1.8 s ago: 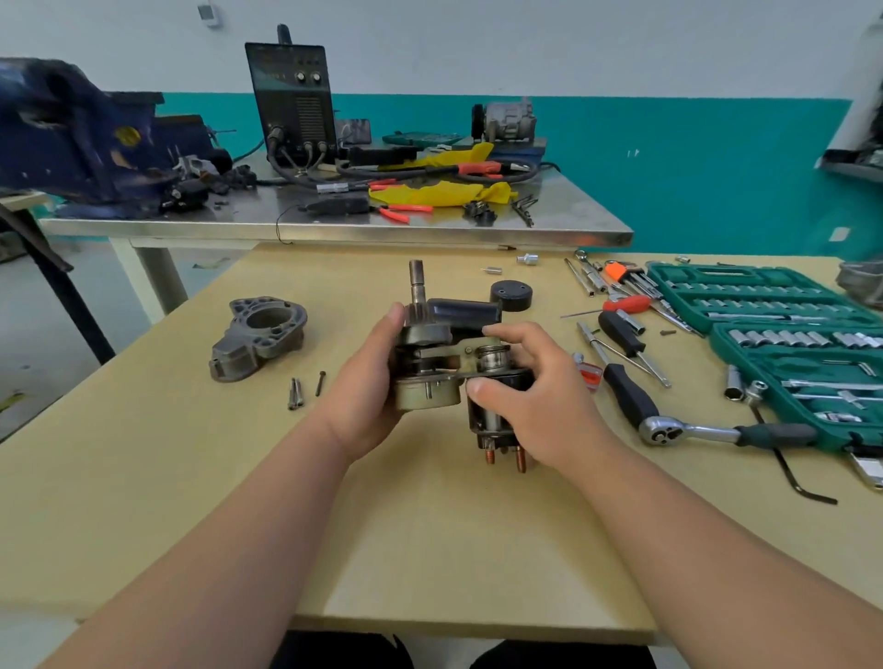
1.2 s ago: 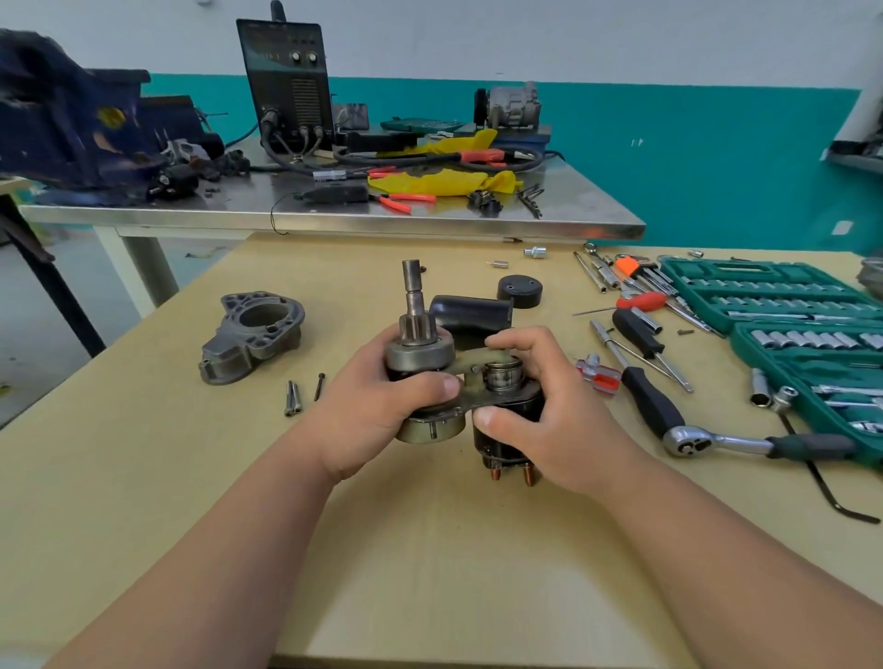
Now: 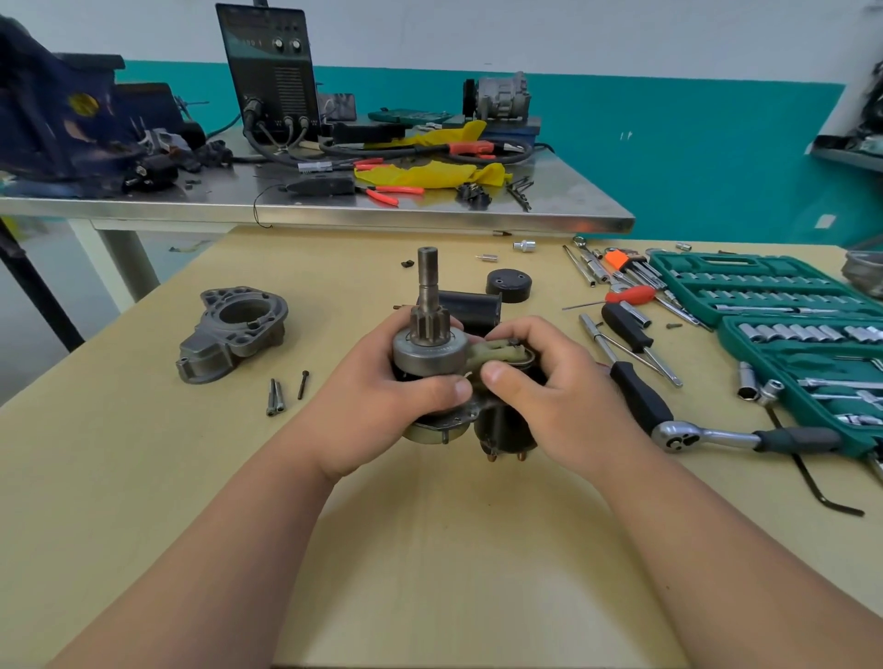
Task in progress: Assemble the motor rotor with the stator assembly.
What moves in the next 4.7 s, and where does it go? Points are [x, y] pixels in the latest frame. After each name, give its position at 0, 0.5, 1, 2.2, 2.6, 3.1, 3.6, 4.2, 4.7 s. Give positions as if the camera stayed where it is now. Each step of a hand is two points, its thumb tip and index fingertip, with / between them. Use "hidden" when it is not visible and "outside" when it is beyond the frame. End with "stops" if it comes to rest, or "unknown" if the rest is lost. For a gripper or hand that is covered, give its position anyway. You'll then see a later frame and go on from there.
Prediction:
starter drive gear assembly with solenoid: [453, 375] [451, 377] [413, 393] [442, 409] [479, 422] [462, 406] [460, 396] [465, 400] [473, 384]
black cylindrical motor housing: [468, 309] [468, 309] [468, 309] [529, 319] [574, 288] [540, 306] [555, 321] [552, 298] [580, 307]
left hand: [471, 387]/[472, 329] [466, 392]/[465, 334] [408, 351]/[403, 335] [451, 341]/[417, 354] [512, 395]/[464, 333] [477, 379]/[453, 303] [465, 362]/[451, 295] [458, 362]/[449, 305] [464, 348]/[456, 294]
right hand: [481, 362]/[483, 337] [477, 363]/[479, 341] [450, 329]/[433, 342] [554, 261]/[516, 291] [598, 229]/[549, 212] [540, 273]/[519, 233] [569, 321]/[552, 202] [533, 277]/[540, 184] [636, 235]/[603, 250]

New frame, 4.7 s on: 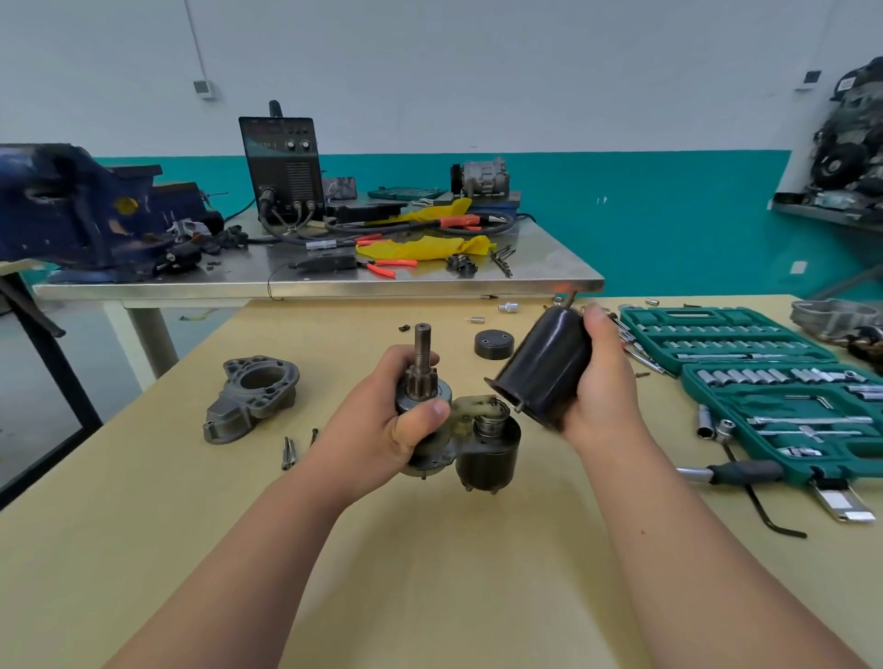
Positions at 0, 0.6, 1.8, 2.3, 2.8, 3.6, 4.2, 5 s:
starter drive gear assembly with solenoid: [455, 432] [444, 457] [429, 410] [377, 415] [369, 418] [383, 430] [395, 429] [408, 431]
black cylindrical motor housing: [545, 364] [550, 388] [548, 376] [454, 344] [408, 348] [428, 360] [437, 352] [459, 359]
left hand: [446, 403]/[440, 359] [412, 388]/[413, 430] [447, 338]/[394, 327] [344, 333]/[329, 344] [349, 339]/[328, 344] [348, 369]/[343, 351] [369, 367]/[353, 353] [380, 365]/[370, 347]
right hand: [581, 306]/[560, 317] [580, 329]/[561, 356] [574, 318]/[554, 315] [460, 279]/[462, 260] [393, 283]/[409, 258] [414, 297]/[419, 267] [409, 290]/[427, 260] [458, 357]/[446, 285]

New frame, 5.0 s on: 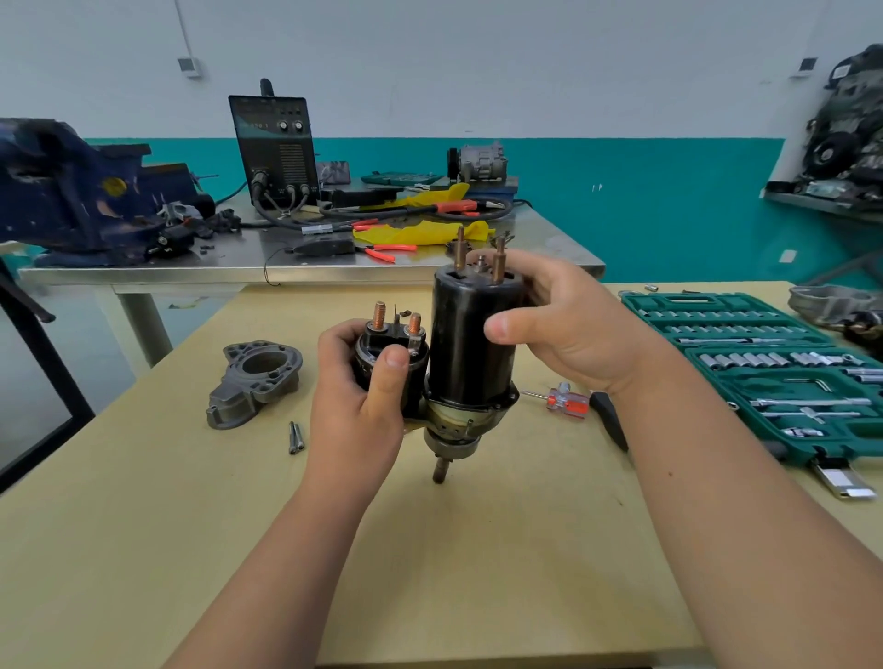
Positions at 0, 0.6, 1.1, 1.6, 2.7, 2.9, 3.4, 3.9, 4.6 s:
starter drive gear assembly with solenoid: [424, 411] [427, 404] [447, 390] [459, 391] [472, 393] stops
black cylindrical motor housing: [473, 338] [532, 268] [546, 330] [537, 339] [558, 345] [559, 341] [555, 338] [550, 340] [551, 330]
left hand: [396, 344]/[383, 326] [387, 356]/[379, 331] [418, 343]/[404, 316] [429, 344]/[413, 319] [453, 334]/[436, 316] [455, 334]/[438, 316] [452, 336]/[434, 317] [453, 338]/[436, 319] [465, 339]/[445, 321]
right hand: [476, 335]/[458, 264] [554, 247]/[507, 209] [539, 305]/[512, 308] [531, 317]/[504, 317] [582, 309]/[521, 314] [590, 300]/[522, 315] [566, 313]/[519, 323] [566, 310]/[515, 321] [593, 278]/[547, 296]

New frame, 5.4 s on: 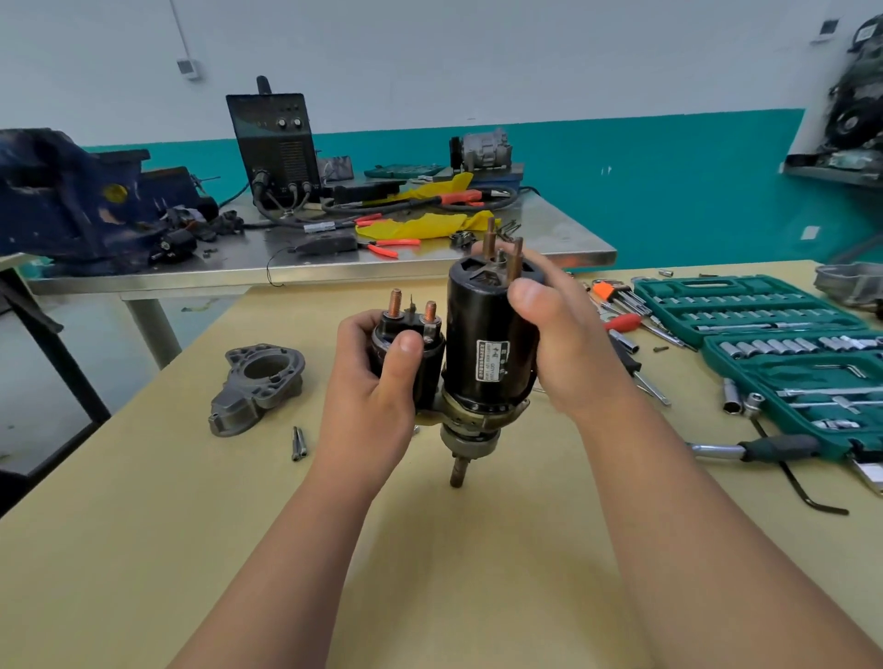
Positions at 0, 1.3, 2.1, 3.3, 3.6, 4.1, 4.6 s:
starter drive gear assembly with solenoid: [437, 407] [429, 412] [422, 413] [430, 407] [433, 412] [443, 434] [453, 422]
black cylindrical motor housing: [493, 332] [474, 344] [463, 341] [473, 339] [483, 342] [440, 349] [391, 356]
left hand: [411, 330]/[407, 319] [387, 336]/[392, 325] [376, 334]/[384, 327] [386, 330]/[397, 325] [396, 331]/[404, 326] [368, 309]/[385, 323] [341, 352]/[377, 352]
right hand: [496, 297]/[470, 247] [444, 310]/[479, 257] [429, 304]/[468, 255] [444, 310]/[476, 268] [455, 314]/[476, 257] [490, 364]/[468, 326] [420, 470]/[443, 418]

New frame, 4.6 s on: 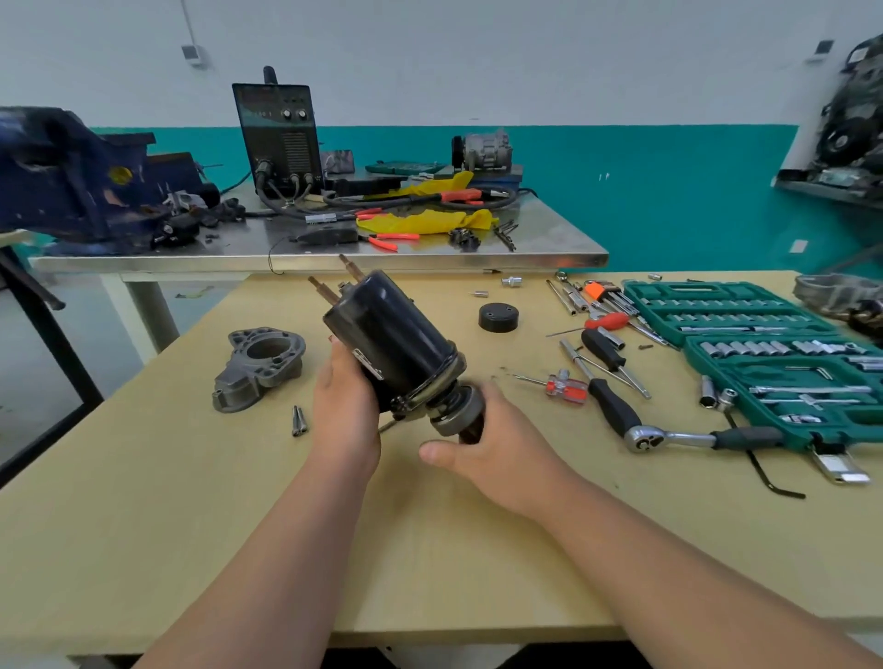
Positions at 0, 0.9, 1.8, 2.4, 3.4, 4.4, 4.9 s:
starter drive gear assembly with solenoid: [447, 404] [446, 439] [459, 431] [462, 434] [460, 432] [452, 448] [460, 452]
black cylindrical motor housing: [392, 341] [398, 446] [414, 440] [412, 444] [417, 440] [397, 472] [410, 468]
left hand: [344, 334]/[379, 336] [454, 499]/[432, 371] [445, 492]/[406, 417] [451, 492]/[413, 417] [427, 471]/[415, 413] [454, 531]/[401, 435] [446, 479]/[405, 427]
right hand: [415, 446]/[438, 400] [477, 466]/[483, 449] [498, 449]/[493, 447] [501, 448]/[508, 447] [438, 474]/[443, 373] [469, 503]/[511, 484] [471, 499]/[512, 512]

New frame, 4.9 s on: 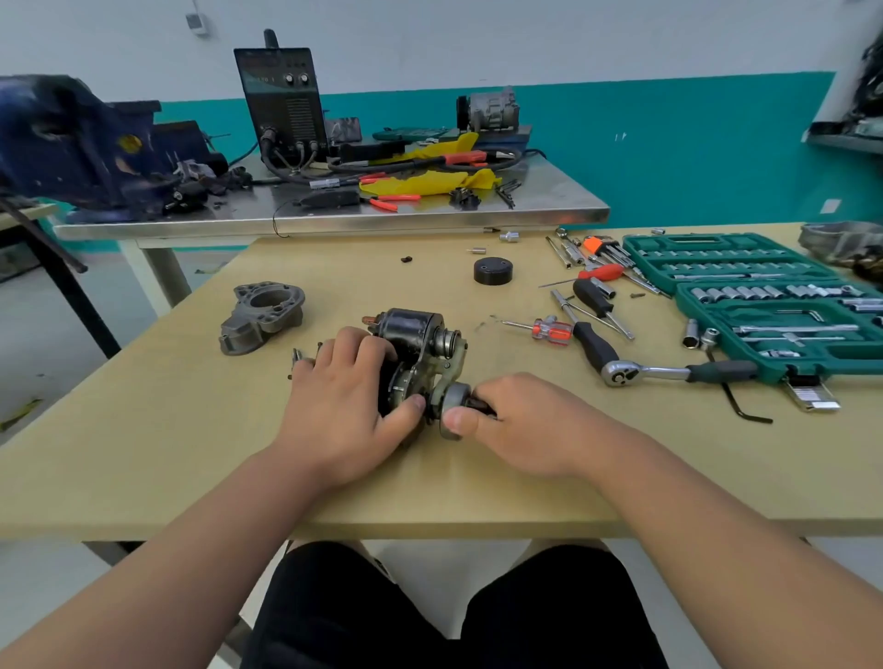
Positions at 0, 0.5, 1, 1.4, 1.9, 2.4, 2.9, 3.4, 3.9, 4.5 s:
black cylindrical motor housing: [390, 390] [388, 391] [397, 382] [385, 370] [379, 388] [376, 392] [359, 396] [365, 388] [362, 399] [342, 399]
left hand: [421, 396]/[389, 357] [409, 433]/[401, 342] [393, 417]/[409, 339] [392, 411]/[404, 348] [394, 429]/[390, 340] [380, 433]/[385, 343] [365, 444]/[370, 348] [352, 433]/[375, 350] [369, 449]/[384, 363] [350, 451]/[375, 365]
right hand: [442, 412]/[485, 431] [461, 347]/[482, 374] [409, 424]/[416, 326] [397, 420]/[411, 325] [461, 406]/[462, 357] [453, 397]/[459, 358] [466, 390]/[450, 365] [485, 374]/[465, 357] [487, 378]/[472, 364] [481, 365]/[463, 347]

